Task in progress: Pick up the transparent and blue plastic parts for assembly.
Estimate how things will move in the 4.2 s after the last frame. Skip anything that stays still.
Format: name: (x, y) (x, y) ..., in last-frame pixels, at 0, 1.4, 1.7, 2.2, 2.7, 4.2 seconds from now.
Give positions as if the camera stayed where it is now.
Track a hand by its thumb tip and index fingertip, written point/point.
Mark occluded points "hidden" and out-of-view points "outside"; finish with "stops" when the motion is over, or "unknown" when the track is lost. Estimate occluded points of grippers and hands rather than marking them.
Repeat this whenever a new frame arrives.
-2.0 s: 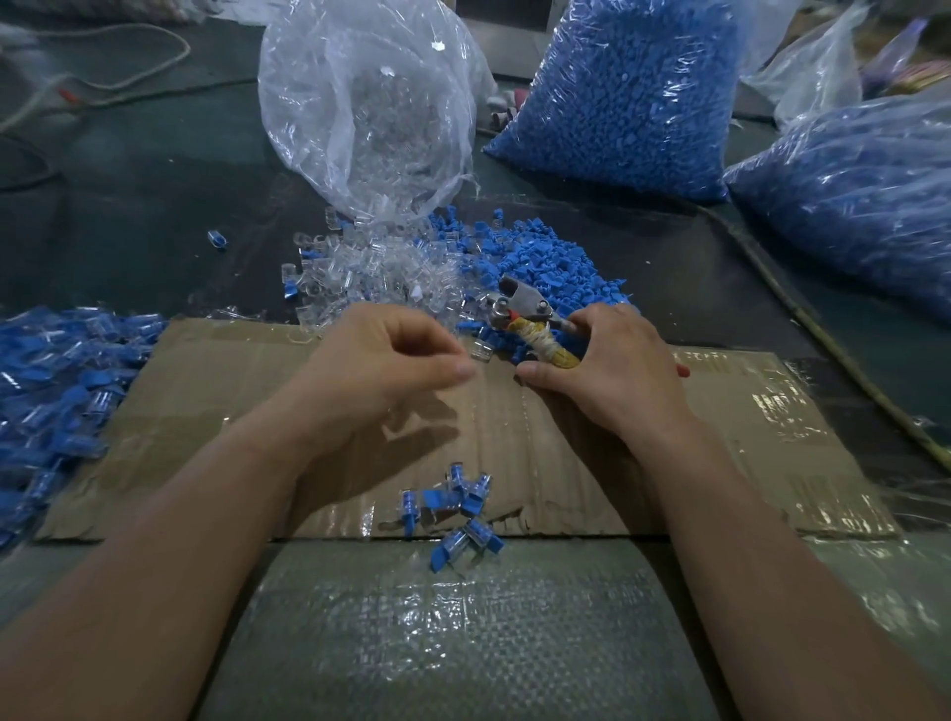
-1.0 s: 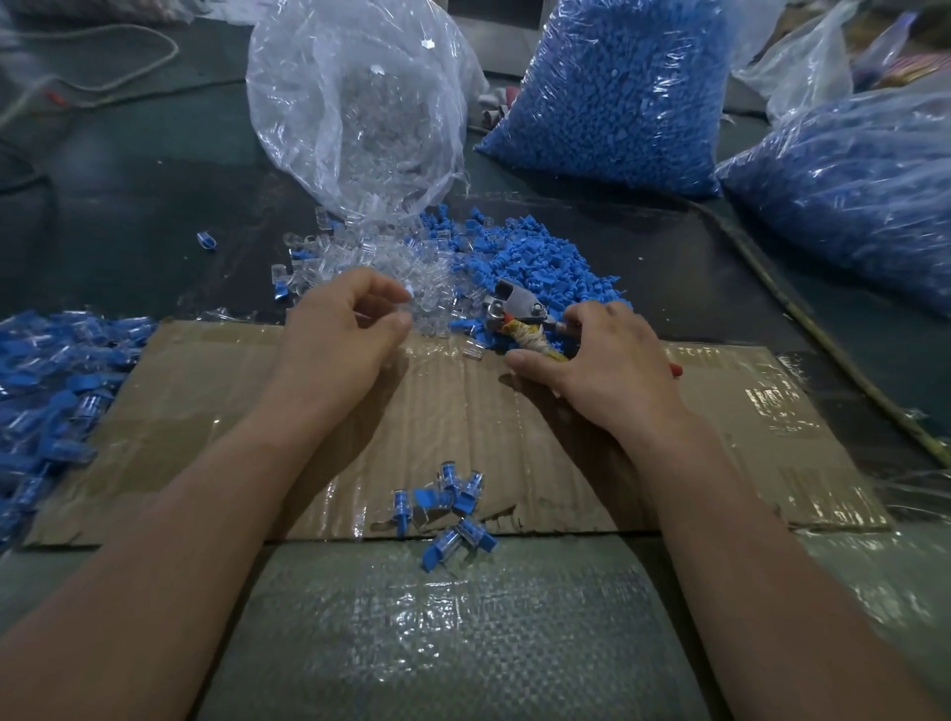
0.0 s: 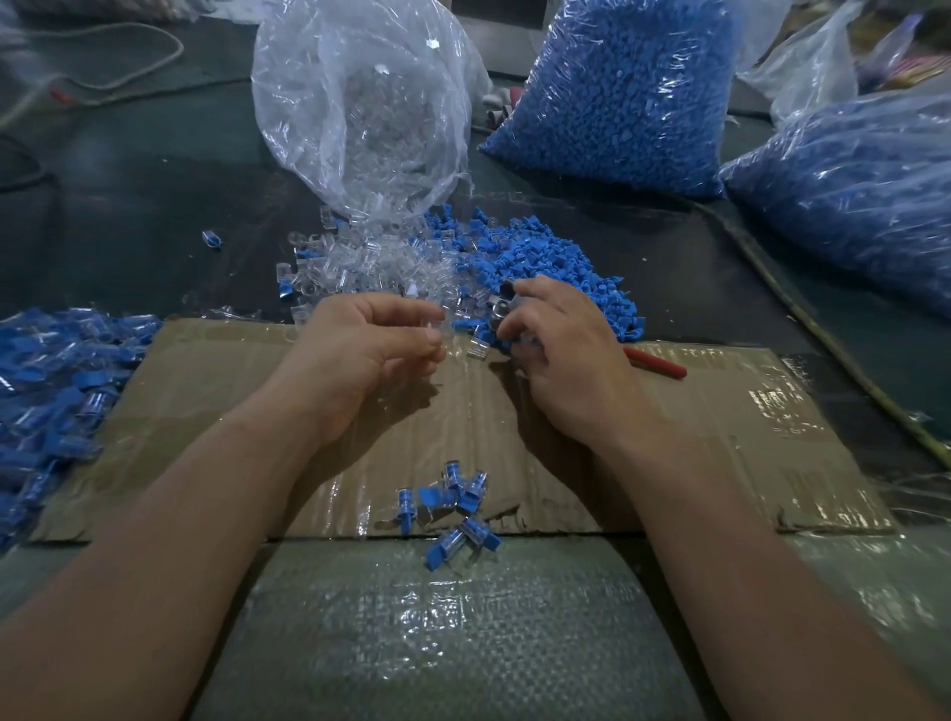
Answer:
small clear plastic housing: (444, 329) (449, 340) (452, 340) (461, 335) hidden (462, 353)
left hand: (443, 349)/(451, 328) (467, 370)/(467, 339) (467, 362)/(467, 336) (470, 356)/(474, 329) (470, 337)/(474, 330) (468, 366)/(468, 356)
right hand: (513, 339)/(495, 329) (462, 352)/(465, 340) (457, 356)/(459, 334) (463, 344)/(469, 301) (462, 351)/(451, 323) (462, 359)/(458, 326)

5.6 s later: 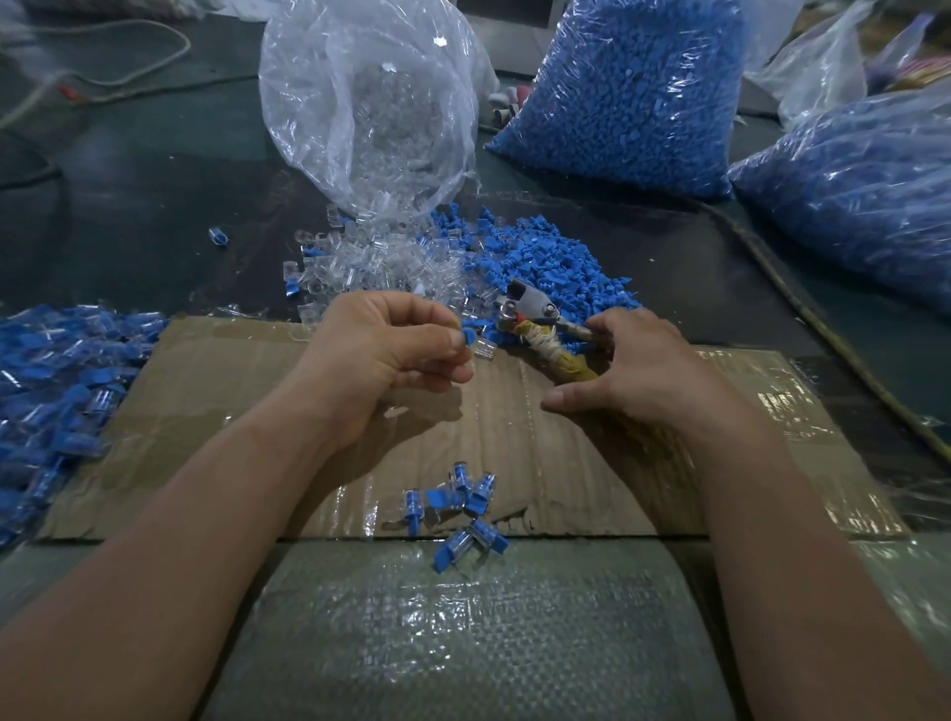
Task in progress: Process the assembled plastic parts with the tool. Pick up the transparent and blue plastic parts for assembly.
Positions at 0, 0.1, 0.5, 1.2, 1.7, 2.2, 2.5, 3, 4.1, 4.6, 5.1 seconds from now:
pliers with red and taped handles: (562, 340) (562, 339) (554, 316) (500, 314) (506, 320) (501, 324) (500, 326) (502, 323) (593, 321) (589, 324) (634, 336)
small clear plastic housing: hidden hidden (453, 322) (438, 295) (443, 297) hidden hidden hidden (506, 490) stops
small blue plastic insert: (468, 337) (467, 336) (450, 313) (432, 284) (437, 289) (435, 290) (434, 293) (437, 296) (496, 507) stops
left hand: (464, 349)/(464, 339) (464, 347)/(461, 337) (446, 330)/(444, 314) (434, 300)/(429, 284) (444, 302)/(438, 291) (444, 301)/(437, 292) (444, 307)/(439, 297) (438, 309)/(434, 299) (390, 310)/(395, 292) (381, 328)/(366, 262) (380, 298)/(383, 273)
right hand: (532, 396)/(577, 322) (532, 391)/(576, 323) (563, 358)/(573, 314) (522, 362)/(524, 315) (512, 371)/(518, 328) (504, 373)/(508, 334) (505, 372)/(510, 344) (513, 366)/(512, 328) (552, 348)/(612, 319) (542, 342)/(604, 312) (539, 339)/(537, 297)

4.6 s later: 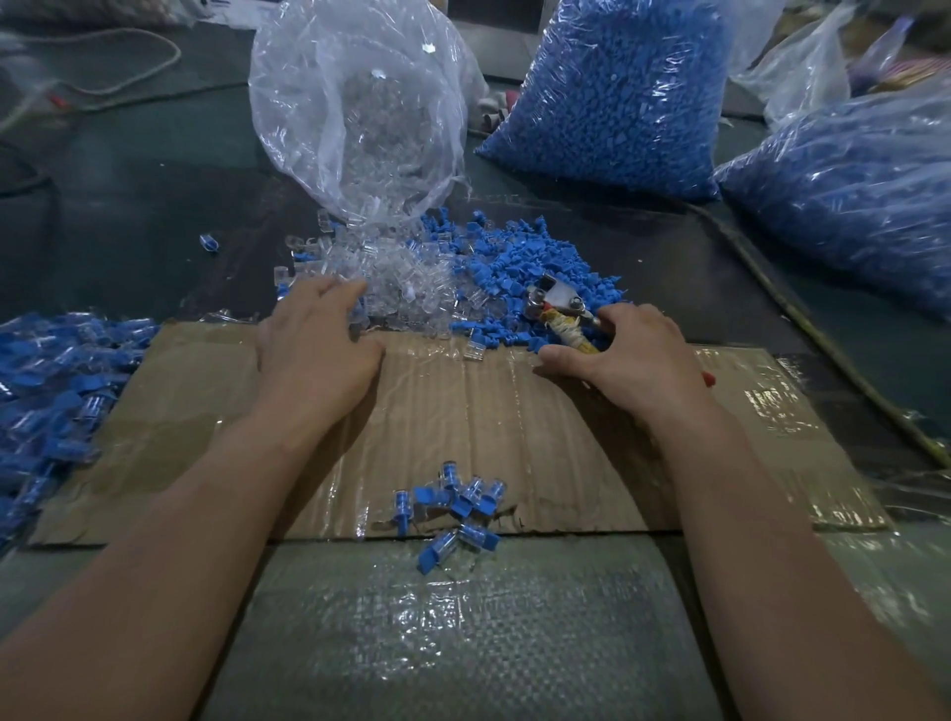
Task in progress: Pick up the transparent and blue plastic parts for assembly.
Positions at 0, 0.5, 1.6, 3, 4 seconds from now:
pliers with red and taped handles: (574, 324) (614, 336) stops
small clear plastic housing: hidden (374, 314) (452, 331) (457, 335) (459, 349)
small blue plastic insert: hidden hidden (511, 317) (469, 330) (466, 351)
left hand: (373, 331)/(357, 266) (371, 302)/(373, 277) (448, 342)/(455, 327) (459, 349)/(472, 327) (462, 359)/(459, 346)
right hand: (532, 343)/(593, 313) (528, 341)/(526, 299) (503, 327)/(492, 306) (458, 349)/(474, 321) (453, 378)/(439, 325)

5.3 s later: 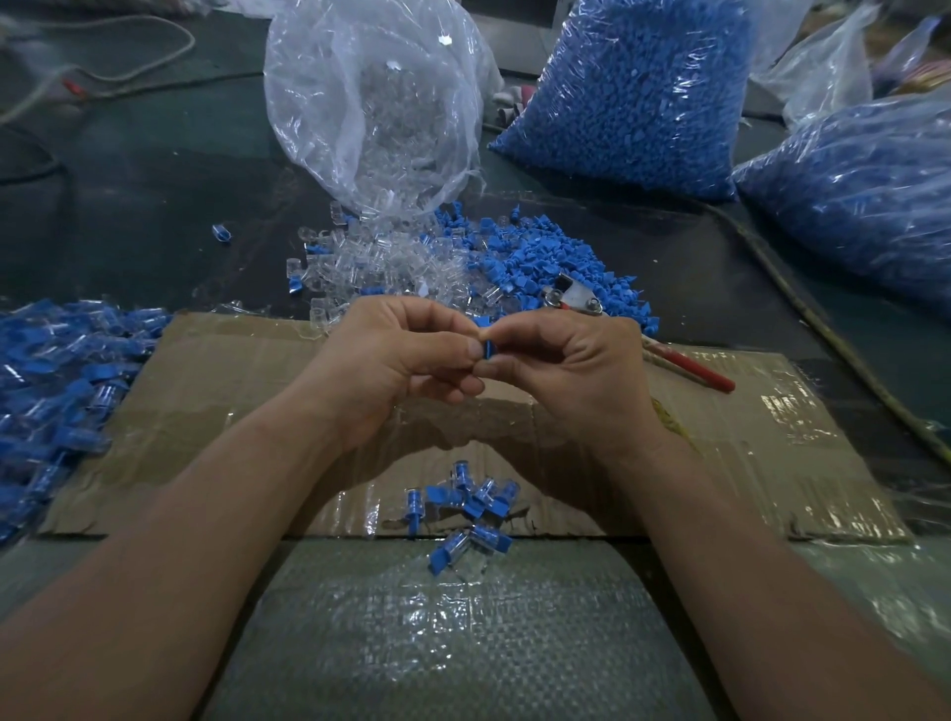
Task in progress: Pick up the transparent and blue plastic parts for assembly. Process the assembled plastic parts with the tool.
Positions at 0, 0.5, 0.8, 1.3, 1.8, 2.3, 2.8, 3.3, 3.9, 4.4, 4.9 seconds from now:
pliers with red and taped handles: (642, 342) (642, 342) (642, 342) (642, 342) (642, 342) (596, 332) (567, 283) (503, 317) (508, 326) (505, 329) (502, 332)
small clear plastic housing: (480, 348) (475, 351) (473, 350) (477, 354) (468, 340) (459, 326) (451, 313) (444, 298) hidden hidden hidden
small blue plastic insert: (487, 349) (490, 344) (489, 344) (484, 354) (474, 336) (471, 333) (449, 303) (439, 287) (441, 293) stops
left hand: (480, 361)/(480, 347) (475, 354)/(487, 349) (467, 355)/(487, 348) (480, 368)/(476, 354) (471, 350)/(471, 345) (466, 344)/(463, 335) (446, 315)/(445, 306) (440, 298)/(439, 290) (440, 305)/(440, 295) (437, 307)/(440, 298) (432, 308)/(435, 301)
right hand: (474, 359)/(472, 321) (478, 358)/(476, 306) (478, 358)/(477, 307) (474, 364)/(470, 316) (564, 337)/(605, 279) (568, 372)/(607, 327) (586, 339)/(574, 287) (524, 365)/(521, 315) (514, 369)/(511, 318) (511, 368)/(511, 337) (507, 371)/(508, 342)

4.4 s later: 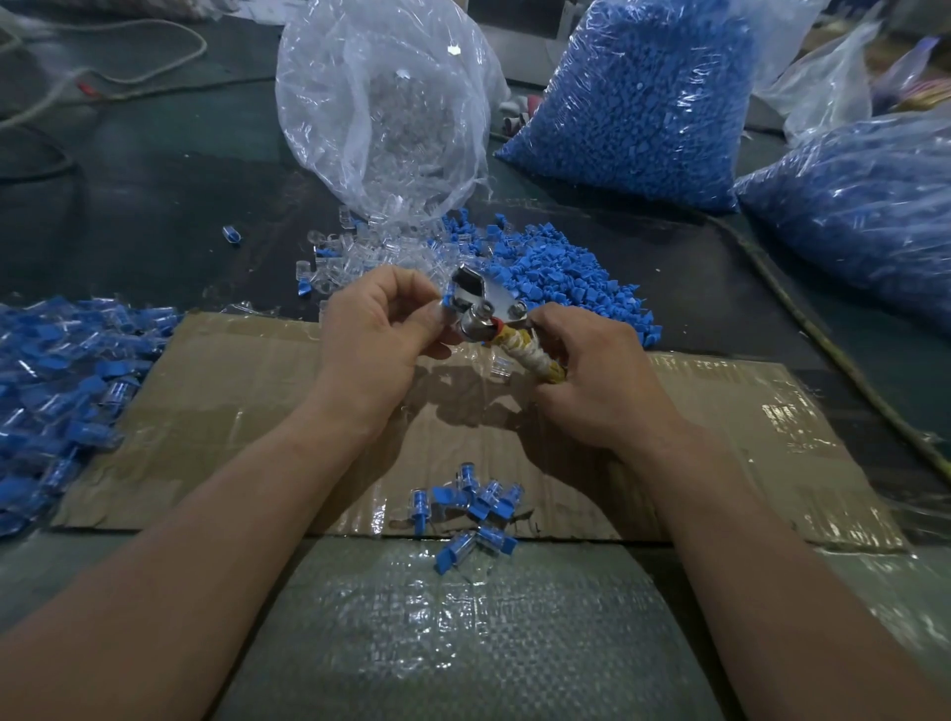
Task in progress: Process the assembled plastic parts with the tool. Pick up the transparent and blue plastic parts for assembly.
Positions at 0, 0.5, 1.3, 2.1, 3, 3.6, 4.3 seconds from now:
pliers with red and taped handles: (513, 334) (509, 337) (582, 303) (581, 325) (649, 347) stops
small clear plastic housing: hidden hidden (493, 387) (526, 481) stops
small blue plastic insert: (447, 300) (443, 302) (500, 399) (510, 470) stops
small clear plastic housing: (501, 367) (501, 367) (501, 367) (501, 367) (481, 364) (474, 344) (475, 345)
left hand: (444, 311)/(447, 303) (439, 312)/(443, 306) (496, 388)/(497, 388) (479, 353)/(497, 316) (482, 363)/(484, 366) (469, 344)/(476, 341) (472, 346)/(476, 343)
right hand: (515, 373)/(515, 343) (511, 375)/(513, 347) (543, 335)/(581, 296) (533, 354)/(587, 316) (519, 340)/(513, 292) (525, 319)/(516, 316) (518, 317)/(514, 307)

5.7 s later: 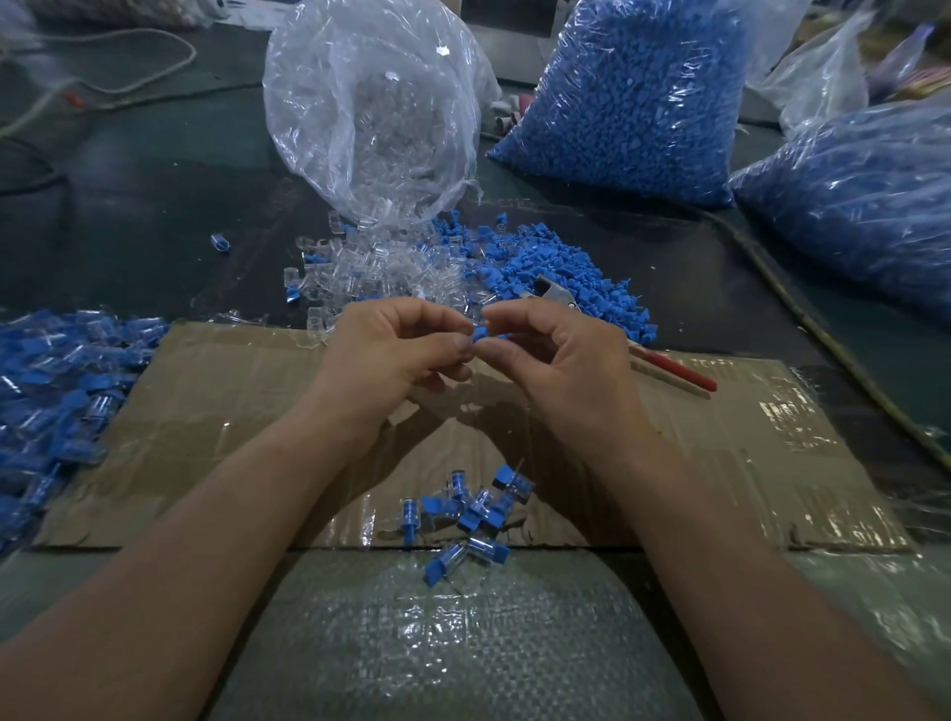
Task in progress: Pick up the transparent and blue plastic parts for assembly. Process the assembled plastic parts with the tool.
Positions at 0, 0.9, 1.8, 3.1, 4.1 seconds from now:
pliers with red and taped handles: (633, 348) (633, 348) (633, 348) (571, 325) (505, 319)
small clear plastic housing: (468, 337) (464, 343) (471, 347) (454, 336) (438, 300)
small blue plastic insert: (478, 333) (473, 343) (479, 347) (454, 327) (434, 289)
left hand: (469, 346)/(472, 336) (472, 358)/(466, 343) (476, 365)/(476, 350) (447, 338)/(449, 332) (437, 301)/(432, 293)
right hand: (470, 341)/(472, 305) (468, 357)/(461, 311) (476, 351)/(472, 316) (574, 369)/(597, 345) (526, 368)/(519, 320)

